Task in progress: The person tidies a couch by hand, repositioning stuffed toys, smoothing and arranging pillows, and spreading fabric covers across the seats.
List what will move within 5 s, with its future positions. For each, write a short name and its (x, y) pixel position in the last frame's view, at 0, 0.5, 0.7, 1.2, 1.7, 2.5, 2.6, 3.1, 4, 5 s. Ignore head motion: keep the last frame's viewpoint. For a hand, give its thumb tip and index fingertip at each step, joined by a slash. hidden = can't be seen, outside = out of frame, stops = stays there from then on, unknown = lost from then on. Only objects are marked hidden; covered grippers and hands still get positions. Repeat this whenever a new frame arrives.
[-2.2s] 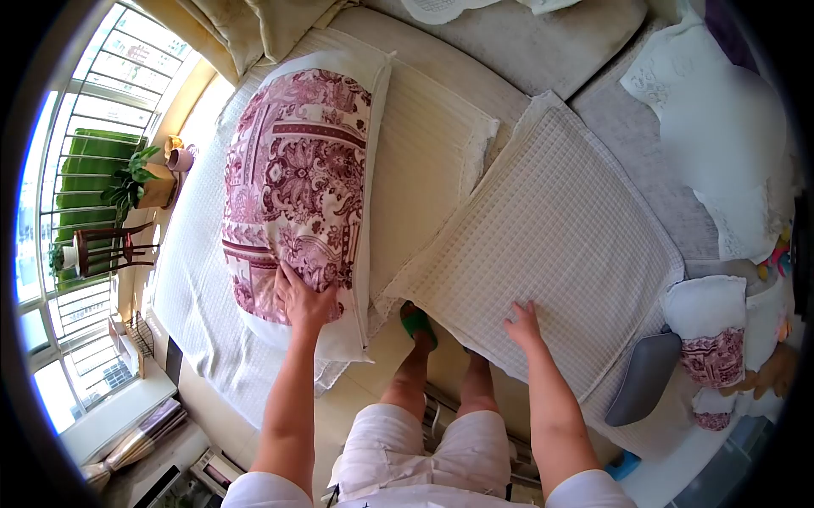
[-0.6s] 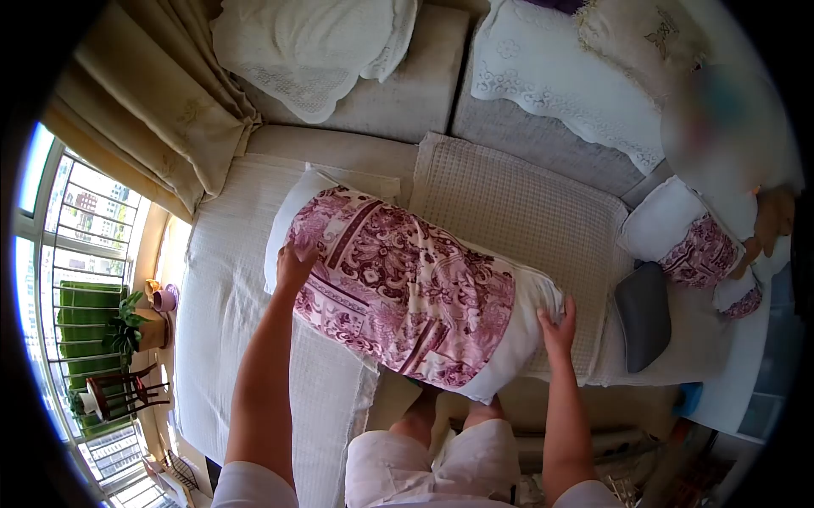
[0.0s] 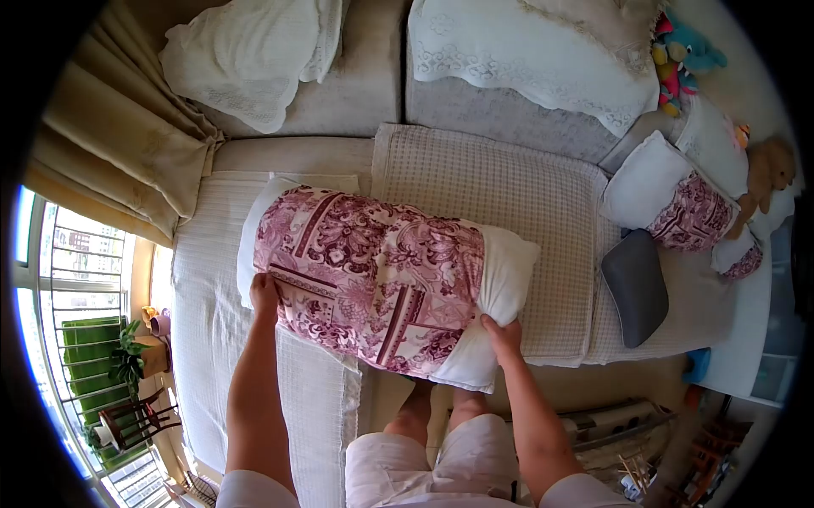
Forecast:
large white pillow with pink patterned panel: (379, 279) (460, 259) (466, 255) (466, 257) (466, 257) (466, 257) (466, 257) (466, 257) (466, 257) (483, 247)
left hand: (269, 274)/(271, 277) (329, 247)/(336, 245) (379, 253)/(382, 255) (484, 226)/(471, 200) (477, 222)/(462, 205) (480, 263)/(460, 235) (474, 272)/(451, 242) (425, 287)/(403, 259) (424, 304)/(432, 278) (419, 190)/(419, 169)
right hand: (487, 316)/(498, 308) (606, 260)/(610, 255) (595, 262)/(599, 259) (518, 201)/(529, 175) (541, 204)/(549, 187) (569, 243)/(577, 225) (560, 248)/(566, 226) (454, 294)/(452, 266) (577, 311)/(587, 306) (571, 210)/(565, 199)

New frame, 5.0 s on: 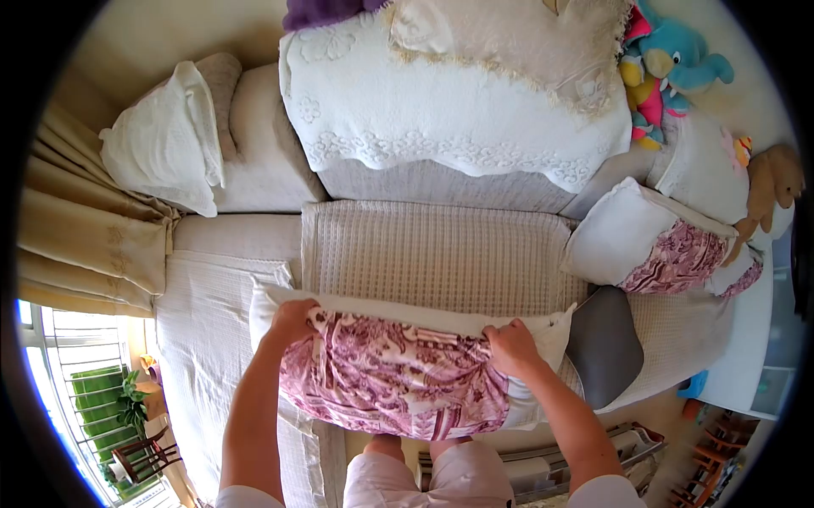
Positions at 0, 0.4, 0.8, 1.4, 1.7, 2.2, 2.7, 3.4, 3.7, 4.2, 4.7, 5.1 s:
large white pillow with pink patterned panel: (404, 366) (413, 346) (454, 266) (461, 244) (460, 245) (458, 241) (439, 245) stops
left hand: (319, 337)/(319, 307) (287, 340)/(298, 313) (309, 273)/(328, 237) (345, 216)/(361, 194) (351, 205)/(363, 181) (355, 216)/(343, 174) (381, 317)/(375, 284) (329, 474)/(314, 455) (267, 478)/(250, 460) (225, 449)/(210, 431) (183, 385)/(170, 364) (133, 287)/(128, 270)
right hand: (496, 352)/(491, 336) (553, 362)/(536, 334) (612, 295)/(600, 263) (611, 240)/(598, 212) (595, 229)/(591, 201) (594, 244)/(597, 206) (503, 288)/(481, 258) (407, 433)/(386, 408) (323, 466)/(296, 448) (243, 418)/(207, 394) (199, 293)/(189, 261) (131, 179)/(132, 166)

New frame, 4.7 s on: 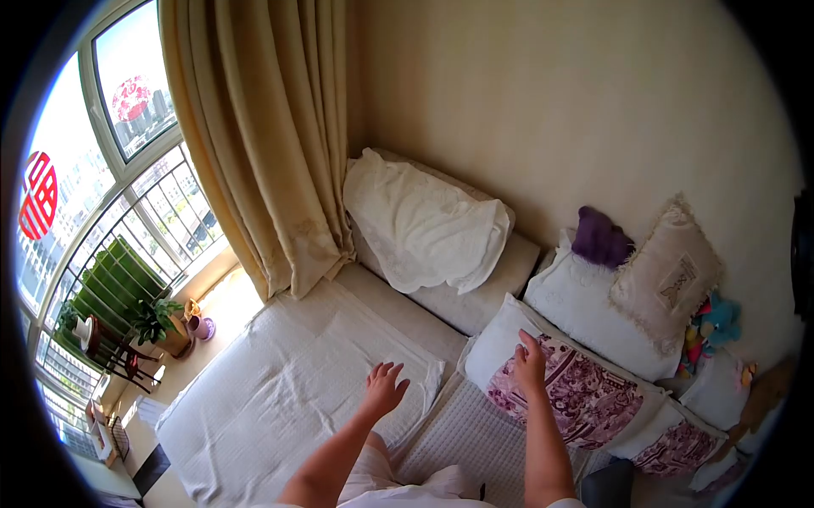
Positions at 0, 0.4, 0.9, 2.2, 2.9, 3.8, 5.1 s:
white lace cushion cover: (426, 225) (426, 225) (422, 221) (406, 224) (426, 231) (423, 225) (428, 240)
left hand: (408, 383)/(401, 365) (393, 301)/(388, 286) (355, 181)/(350, 173) (285, 142)/(289, 142) (334, 145)/(335, 147) (320, 146)/(322, 149) (343, 154)/(345, 156)
right hand: (518, 346)/(521, 332) (512, 276)/(510, 268) (486, 235)/(501, 229) (588, 258)/(586, 251) (571, 232)/(566, 229) (561, 242)/(564, 239) (572, 248)/(573, 246)

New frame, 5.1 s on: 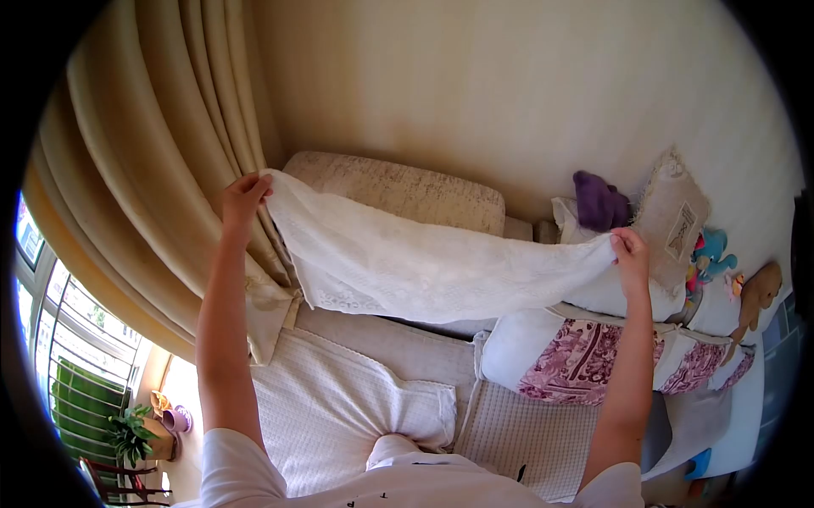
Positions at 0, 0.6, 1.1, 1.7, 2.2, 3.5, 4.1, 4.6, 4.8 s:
white lace cushion cover: (426, 267) (432, 292) (452, 301) (411, 272) (391, 240) (398, 217) (397, 228) stops
left hand: (269, 176)/(271, 178) (465, 227)/(471, 220) (457, 256)/(449, 238) (251, 202)/(250, 200) (242, 165)/(249, 165) (313, 155)/(304, 142) (312, 150)/(307, 153) (367, 176)/(366, 163) (368, 177)/(366, 163)
right hand: (612, 236)/(610, 233) (468, 239)/(468, 206) (484, 224)/(478, 228) (577, 239)/(577, 251) (576, 212)/(573, 219) (498, 175)/(516, 173) (482, 182)/(497, 185) (429, 171)/(426, 160) (409, 173)/(405, 160)

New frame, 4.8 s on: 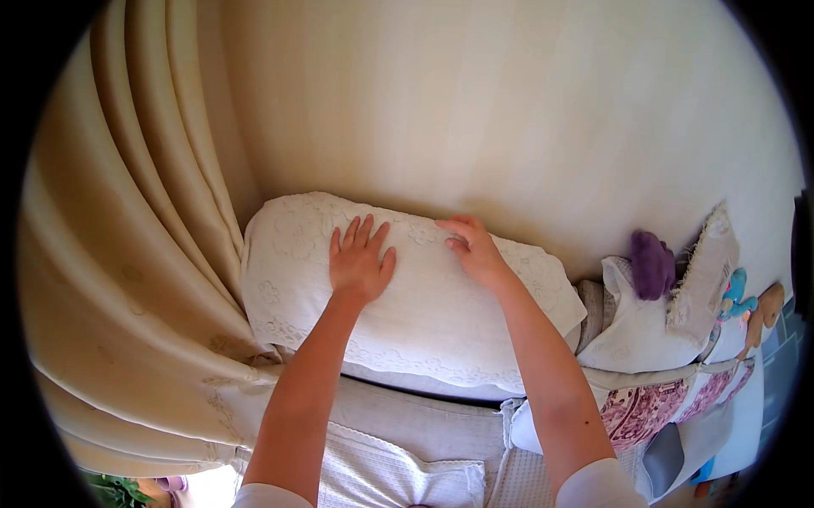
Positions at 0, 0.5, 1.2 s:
right hand: (448, 243)/(442, 223) (457, 236)/(456, 234) (566, 393)/(571, 392)

